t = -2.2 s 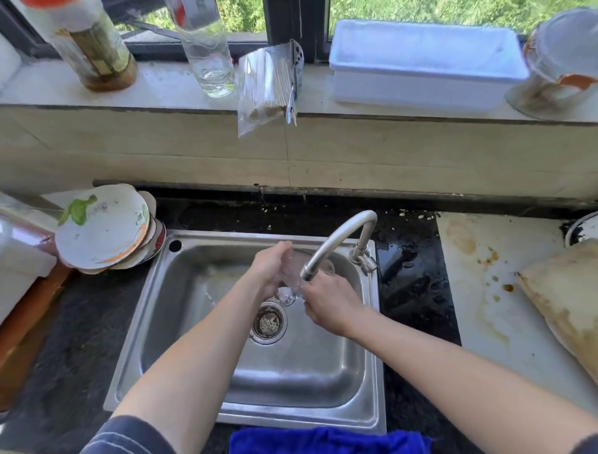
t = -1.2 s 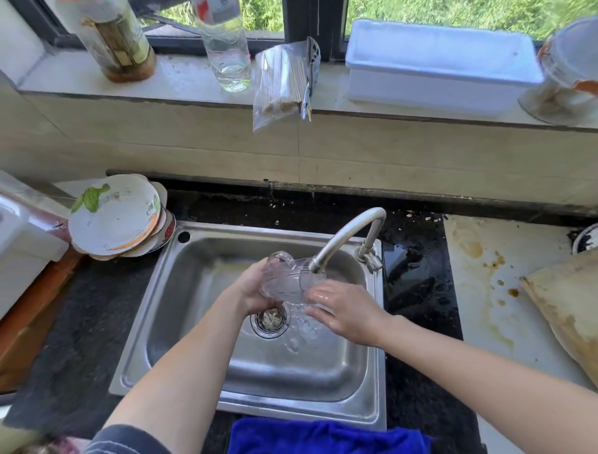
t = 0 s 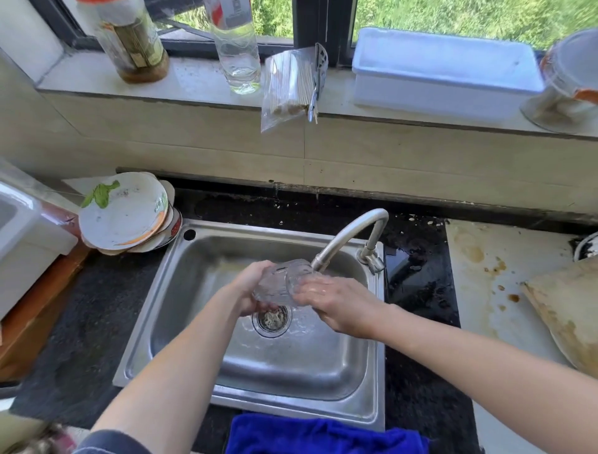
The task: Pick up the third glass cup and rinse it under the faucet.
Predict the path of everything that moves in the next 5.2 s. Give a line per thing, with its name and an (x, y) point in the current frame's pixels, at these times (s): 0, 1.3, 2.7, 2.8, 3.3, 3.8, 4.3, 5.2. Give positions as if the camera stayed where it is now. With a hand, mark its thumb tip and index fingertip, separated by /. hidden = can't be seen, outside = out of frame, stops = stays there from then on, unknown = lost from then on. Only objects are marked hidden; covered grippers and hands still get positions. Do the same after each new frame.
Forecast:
clear ribbed glass mug: (282, 284) (278, 296) (292, 291) (296, 298) (307, 302) (323, 286) (311, 289) (323, 291)
left hand: (279, 267)/(287, 278) (285, 279)/(294, 293) (289, 272)/(303, 293) (295, 267)/(307, 289) (305, 273)/(296, 284) (294, 269)/(292, 259) (292, 266)/(299, 280) (305, 295)/(305, 293)
right hand: (318, 308)/(296, 299) (320, 311)/(296, 311) (297, 307)/(292, 304) (301, 285)/(303, 296) (311, 273)/(316, 282) (316, 261)/(312, 265) (313, 270)/(317, 269) (328, 260)/(323, 272)

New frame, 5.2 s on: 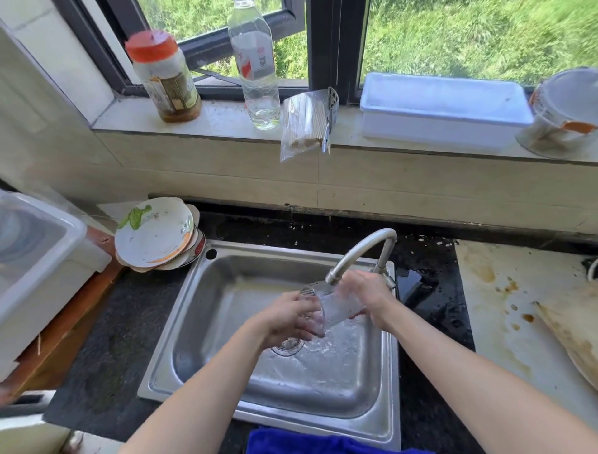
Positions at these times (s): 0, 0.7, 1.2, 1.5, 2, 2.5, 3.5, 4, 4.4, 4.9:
clear ribbed glass mug: (336, 305) (335, 300) (325, 303) (339, 306) (323, 305) (323, 297) (312, 303) (317, 301) stops
left hand: (320, 309)/(320, 307) (314, 298)/(320, 299) (305, 310)/(311, 304) (309, 301)/(307, 282) (310, 307)/(317, 312) (308, 301)/(305, 295) (303, 313)/(307, 320) (298, 302)/(303, 301) (296, 290)/(298, 300) (300, 288)/(297, 295)
right hand: (340, 276)/(337, 287) (327, 270)/(324, 271) (316, 276)/(317, 275) (330, 268)/(324, 273) (334, 269)/(328, 273) (326, 262)/(324, 271) (315, 271)/(313, 281) (314, 265)/(312, 277) (307, 275)/(314, 266) (334, 273)/(321, 276)

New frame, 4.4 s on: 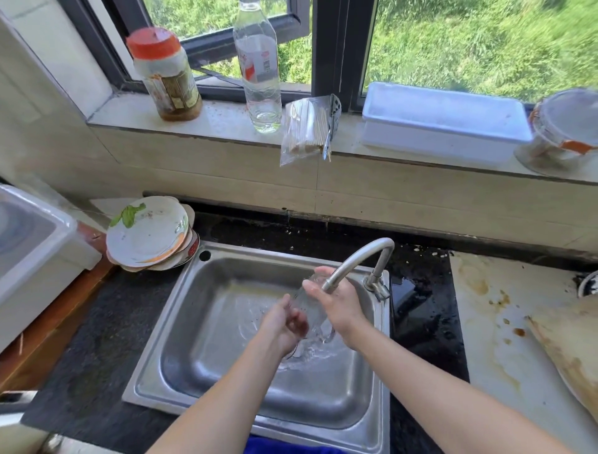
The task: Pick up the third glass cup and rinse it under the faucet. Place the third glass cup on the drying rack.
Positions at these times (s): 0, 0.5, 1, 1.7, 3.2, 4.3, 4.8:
clear ribbed glass mug: (312, 307) (314, 307) (339, 307) (328, 304) (346, 324) hidden hidden
left hand: (290, 296)/(292, 307) (294, 294)/(292, 302) (318, 287)/(318, 279) (300, 301)/(305, 305) (319, 310)/(324, 319) unknown
right hand: (302, 283)/(310, 274) (330, 281)/(316, 284) (341, 296)/(331, 307) (321, 290)/(327, 285) (352, 344)/(355, 354) unknown

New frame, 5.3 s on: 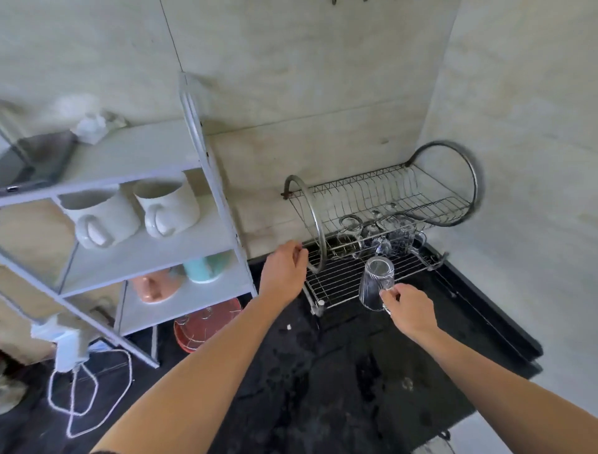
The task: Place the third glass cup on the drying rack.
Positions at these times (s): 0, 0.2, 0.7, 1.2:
clear ribbed glass mug: (377, 284) (363, 264) (334, 247) (325, 245)
left hand: (304, 247)/(304, 247) (320, 207)/(310, 208) (317, 211)/(313, 220) (315, 214)/(315, 225)
right hand: (383, 291)/(389, 305) (368, 268)/(374, 279) (340, 257)/(349, 264) (334, 253)/(340, 258)

